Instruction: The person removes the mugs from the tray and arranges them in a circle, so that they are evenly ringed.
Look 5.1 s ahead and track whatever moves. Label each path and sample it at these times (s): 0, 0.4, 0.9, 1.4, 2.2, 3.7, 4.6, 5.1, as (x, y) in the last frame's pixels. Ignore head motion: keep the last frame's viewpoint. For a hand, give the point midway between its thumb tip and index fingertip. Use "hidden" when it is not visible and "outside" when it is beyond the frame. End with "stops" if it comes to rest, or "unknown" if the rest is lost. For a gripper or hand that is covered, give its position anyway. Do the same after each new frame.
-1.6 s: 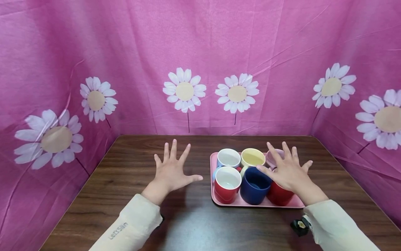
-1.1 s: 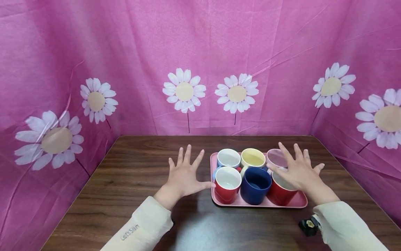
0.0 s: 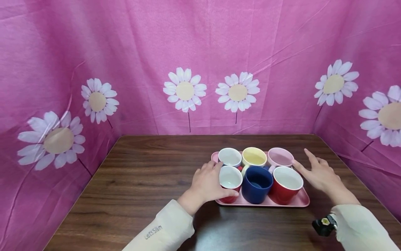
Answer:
red mug with white inside: (229, 184) (229, 184) (229, 184) (229, 184) (227, 175) (185, 157) (171, 147) (173, 145)
left hand: (235, 180) (236, 180) (236, 180) (236, 180) (232, 169) (188, 152) (173, 141) (174, 139)
right hand: (308, 156) (314, 162) (313, 174) (308, 184) stops

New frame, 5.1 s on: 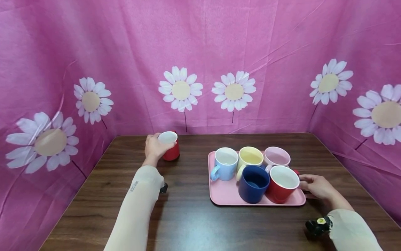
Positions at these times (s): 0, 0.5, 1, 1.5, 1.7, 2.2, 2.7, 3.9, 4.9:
left hand: (171, 139) (171, 141) (168, 136) (176, 130) (186, 131) (215, 139) (240, 154) (263, 180) (263, 178)

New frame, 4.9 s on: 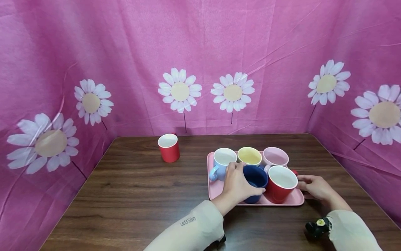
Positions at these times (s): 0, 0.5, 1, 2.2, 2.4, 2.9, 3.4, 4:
dark blue mug: (254, 183) (256, 171) (240, 155) (165, 130) (154, 130) (140, 139) (143, 150) (146, 154)
left hand: (261, 178) (264, 166) (247, 147) (167, 120) (155, 120) (139, 130) (142, 142) (145, 147)

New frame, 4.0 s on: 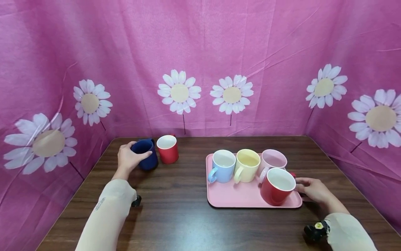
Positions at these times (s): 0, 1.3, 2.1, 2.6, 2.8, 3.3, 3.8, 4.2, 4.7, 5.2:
left hand: (144, 148) (148, 149) (141, 133) (163, 124) (180, 123) (218, 131) (251, 146) (269, 158) (283, 173) (286, 181)

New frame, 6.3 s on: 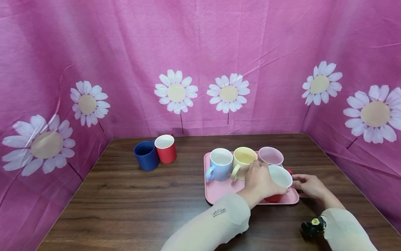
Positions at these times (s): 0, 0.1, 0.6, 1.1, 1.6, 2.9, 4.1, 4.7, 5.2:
red mug with white inside: (276, 184) (276, 184) (278, 180) (281, 171) (254, 146) (192, 146) (186, 152) (184, 151) (184, 150)
left hand: (284, 179) (283, 180) (285, 176) (289, 167) (260, 142) (194, 141) (188, 147) (187, 145) (186, 140)

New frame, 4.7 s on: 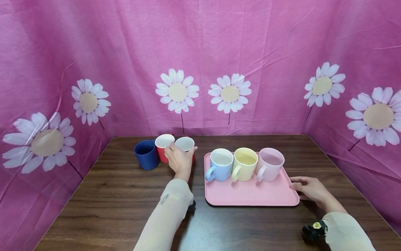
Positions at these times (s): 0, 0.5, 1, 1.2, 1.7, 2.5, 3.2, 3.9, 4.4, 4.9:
light blue mug: (221, 165) (221, 165) (221, 165) (221, 165) (221, 165) (220, 164) (220, 164) (209, 162) (189, 169) (171, 173)
left hand: (188, 145) (186, 140) (204, 144) (210, 151) (213, 165) (216, 174) (214, 175) (198, 171) (176, 178) (155, 184)

